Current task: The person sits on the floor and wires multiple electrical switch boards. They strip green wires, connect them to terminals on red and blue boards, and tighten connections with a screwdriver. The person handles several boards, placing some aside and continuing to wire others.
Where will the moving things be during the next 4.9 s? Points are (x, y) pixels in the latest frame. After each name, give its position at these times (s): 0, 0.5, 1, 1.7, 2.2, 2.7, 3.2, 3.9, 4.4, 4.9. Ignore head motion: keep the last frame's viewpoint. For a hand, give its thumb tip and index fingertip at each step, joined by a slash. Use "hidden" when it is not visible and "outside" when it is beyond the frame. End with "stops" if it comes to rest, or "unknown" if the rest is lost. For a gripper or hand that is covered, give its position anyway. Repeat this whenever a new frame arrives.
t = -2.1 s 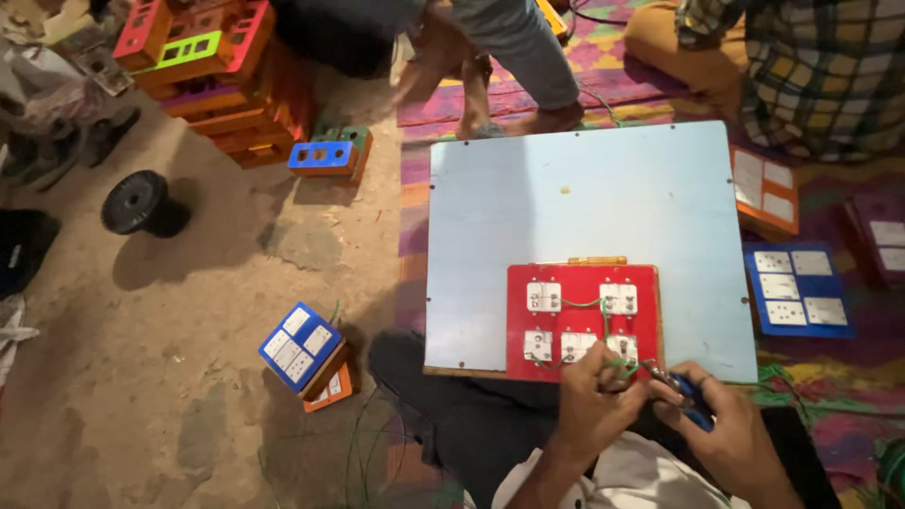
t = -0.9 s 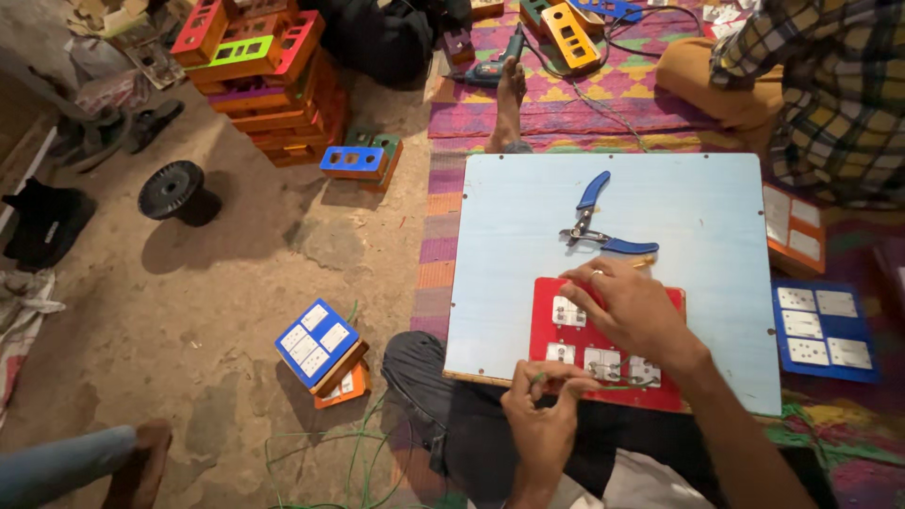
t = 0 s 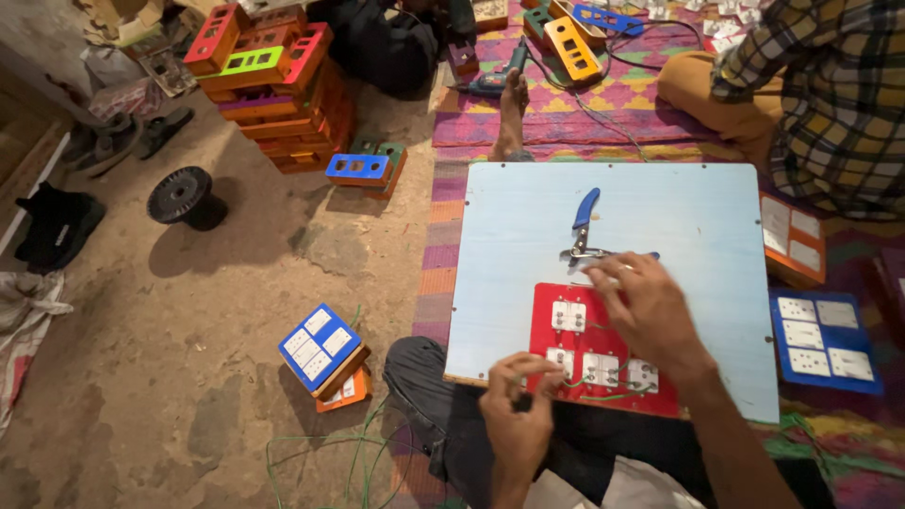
yellow-handled screwdriver: (632, 281) (616, 291) (636, 288) (656, 286) (636, 378) (651, 361) (648, 355) (628, 349) (624, 351) (612, 372)
short green wire: (568, 386) (571, 391) (570, 386) (570, 384) (570, 382) (581, 369) (583, 371) (579, 372) (580, 374) (584, 381)
left hand: (560, 376)/(543, 375) (579, 384)/(573, 370) (575, 379)/(562, 366) (573, 375)/(555, 372) (578, 363)/(555, 364) (545, 379)/(544, 356) (566, 379)/(562, 363) (570, 384)/(568, 371) (560, 388)/(568, 366) (564, 388)/(575, 365)
right hand: (596, 278)/(594, 272) (641, 289)/(626, 284) (651, 287)/(642, 276) (670, 284)/(668, 272) (624, 412)/(633, 391) (606, 380)/(613, 371) (604, 379)/(610, 368) (597, 379)/(603, 362) (597, 377)/(605, 364) (605, 382)/(611, 374)

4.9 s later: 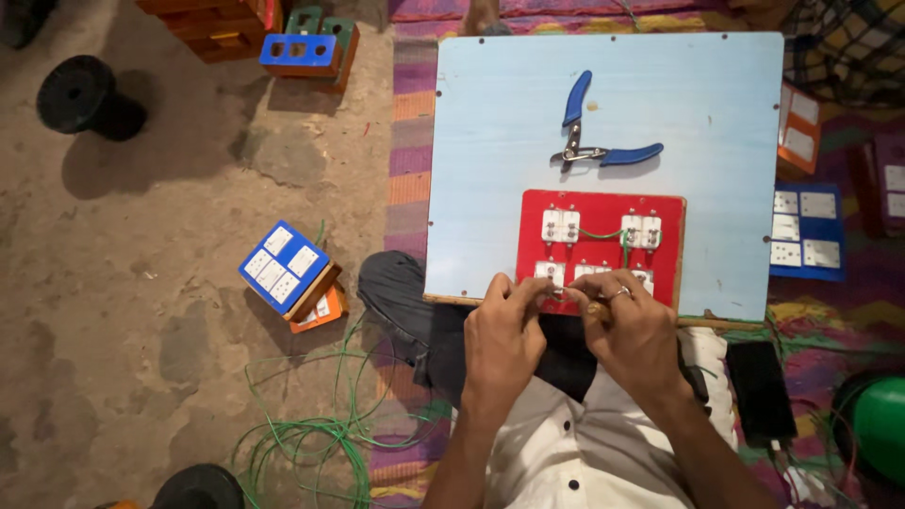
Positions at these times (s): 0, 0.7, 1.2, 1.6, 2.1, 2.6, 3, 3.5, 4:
yellow-handled screwdriver: (591, 305) (593, 305) (602, 289) (586, 295) (583, 306) stops
short green wire: (554, 297) (554, 295) (572, 300) (557, 295) hidden hidden hidden hidden hidden
left hand: (534, 305)/(545, 281) (537, 307)/(555, 281) (557, 306)/(563, 281) (553, 302)/(555, 276) (549, 300)/(548, 282) (545, 302)/(549, 282) (543, 307)/(548, 278) stops
right hand: (576, 296)/(583, 287) (571, 296)/(575, 284) (594, 284)/(617, 261) (572, 294)/(587, 286) (578, 300)/(573, 280) (562, 318)/(547, 295) (565, 307)/(550, 286) (566, 312)/(552, 291) (574, 302)/(557, 283)

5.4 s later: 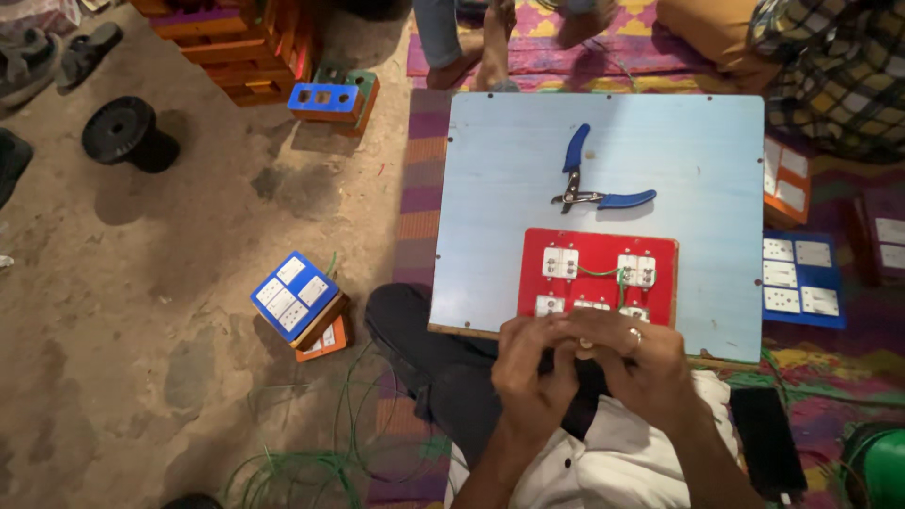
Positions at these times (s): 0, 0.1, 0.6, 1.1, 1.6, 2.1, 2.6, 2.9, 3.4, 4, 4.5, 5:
yellow-handled screwdriver: (584, 344) (587, 344) (595, 335) (603, 285) (603, 284) (604, 287) (603, 287) (605, 287) (606, 371) (631, 316) (602, 184) (588, 197)
short green wire: hidden hidden (564, 331) (564, 328) (569, 327) (563, 329) (565, 329) (557, 383) (555, 371) (607, 340) (562, 229) (556, 232)
left hand: (567, 338)/(562, 323) (562, 339)/(565, 322) (560, 335)/(564, 317) (553, 345)/(548, 322) (552, 347)/(547, 318) (567, 330)/(554, 316) (564, 330)/(555, 317) (559, 338)/(555, 320) (557, 453)/(556, 440) (530, 340)/(521, 335) (576, 271)/(557, 242) (574, 257)/(555, 234)
right hand: (591, 338)/(574, 322) (588, 342)/(579, 325) (600, 333)/(607, 311) (585, 284)/(596, 272) (585, 283)/(595, 278) (583, 285)/(596, 279) (583, 287)/(594, 280) (584, 289)/(594, 283) (574, 385)/(573, 364) (584, 320)/(618, 347) (575, 174)/(601, 203) (564, 193)/(596, 210)

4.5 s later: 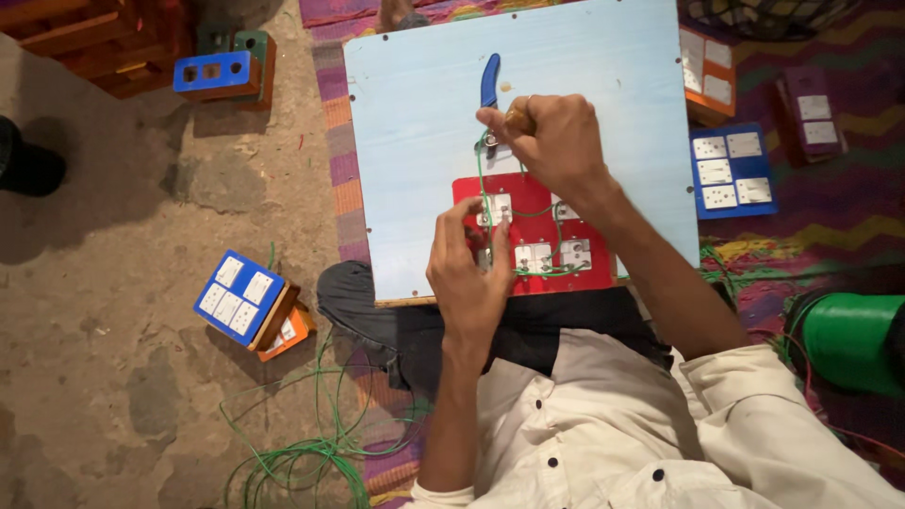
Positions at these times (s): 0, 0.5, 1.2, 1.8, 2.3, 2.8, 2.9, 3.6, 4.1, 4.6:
yellow-handled screwdriver: (516, 120) (504, 138) (504, 146) (517, 265) (518, 267) (515, 285) (509, 290) (519, 293) (517, 308) (521, 288)
short green wire: (482, 181) (477, 186) (515, 362) (496, 368) (511, 357) (517, 367) (514, 375) (492, 368) (501, 364) (500, 359)
left hand: (504, 225)/(477, 199) (499, 211)/(474, 190) (522, 306)/(498, 287) (507, 288)/(497, 276) (505, 299)/(492, 277) (498, 294)/(491, 281) (495, 294)/(488, 283) (499, 299)/(491, 277) (503, 309)/(496, 275) (504, 291)/(498, 270)
right hand: (485, 115)/(520, 142) (478, 138)/(516, 150) (495, 162)/(497, 151) (547, 251)/(530, 261) (561, 256)/(552, 265) (533, 287)/(545, 293) (522, 298)/(537, 298) (493, 321)/(492, 309) (503, 317)/(492, 313) (526, 291)/(506, 295)

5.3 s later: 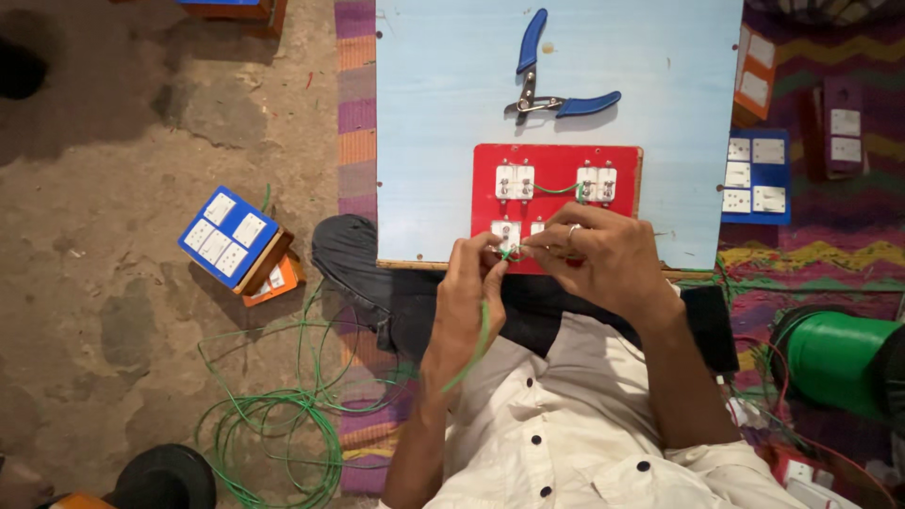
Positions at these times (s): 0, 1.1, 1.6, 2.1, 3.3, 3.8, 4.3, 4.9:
yellow-handled screwdriver: (552, 249) (551, 250) (550, 252) (551, 251) hidden (544, 232) (559, 240) (578, 277)
short green wire: (484, 328) (439, 355) (461, 329) (462, 330) hidden hidden hidden hidden
long green wire: hidden hidden hidden hidden hidden (356, 385) (169, 449) (399, 306)
left hand: (503, 263)/(495, 237) (470, 277)/(467, 261) (506, 272)/(507, 244) (506, 264)/(505, 240) (223, 496)/(201, 500) (388, 384)/(385, 380) (114, 447)/(112, 423) (503, 290)/(498, 271)
right hand: (531, 251)/(531, 240) (523, 252)/(528, 244) (528, 255)/(529, 242) (525, 250)/(534, 239) (553, 244)/(556, 230) (530, 243)/(531, 230) (518, 241)/(531, 217) (543, 281)/(546, 255)

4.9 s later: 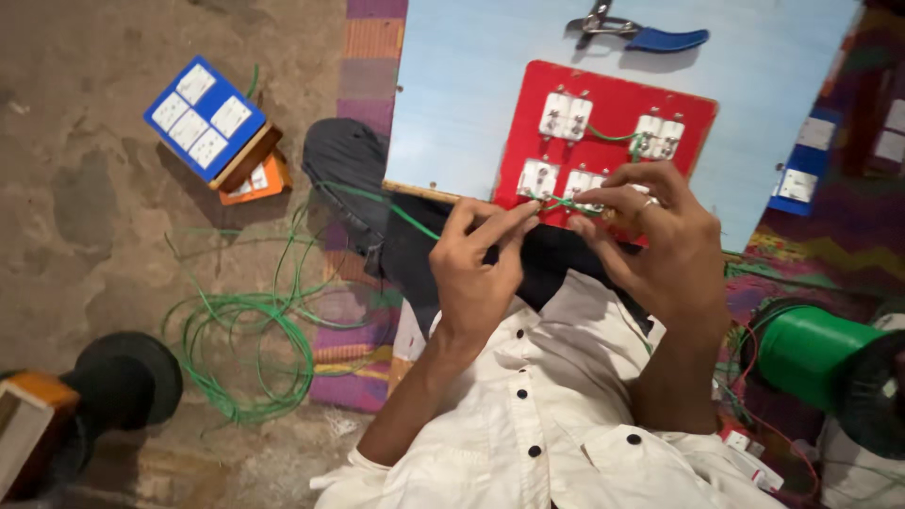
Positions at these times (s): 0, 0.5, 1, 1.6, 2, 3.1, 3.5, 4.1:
yellow-handled screwdriver: (622, 223) (600, 222) (610, 218) (617, 185) (602, 215) (625, 223) (629, 232) (614, 229)
long green wire: (407, 219) (398, 211) (401, 216) (411, 218) (414, 216) (427, 213) (435, 212) (417, 211)
left hand: (530, 222)/(531, 199) (521, 216)/(516, 200) (515, 220)/(529, 195) (518, 220)/(549, 168) (549, 211)/(552, 185) (544, 225)/(570, 185) (548, 219)/(567, 190) (562, 222)/(562, 192)
right hand: (578, 220)/(591, 191) (558, 198)/(574, 191) (564, 197)/(580, 190) (611, 204)/(622, 159) (619, 226)/(647, 202) (576, 243)/(592, 212) (593, 234)/(590, 220) (601, 216)/(592, 206)

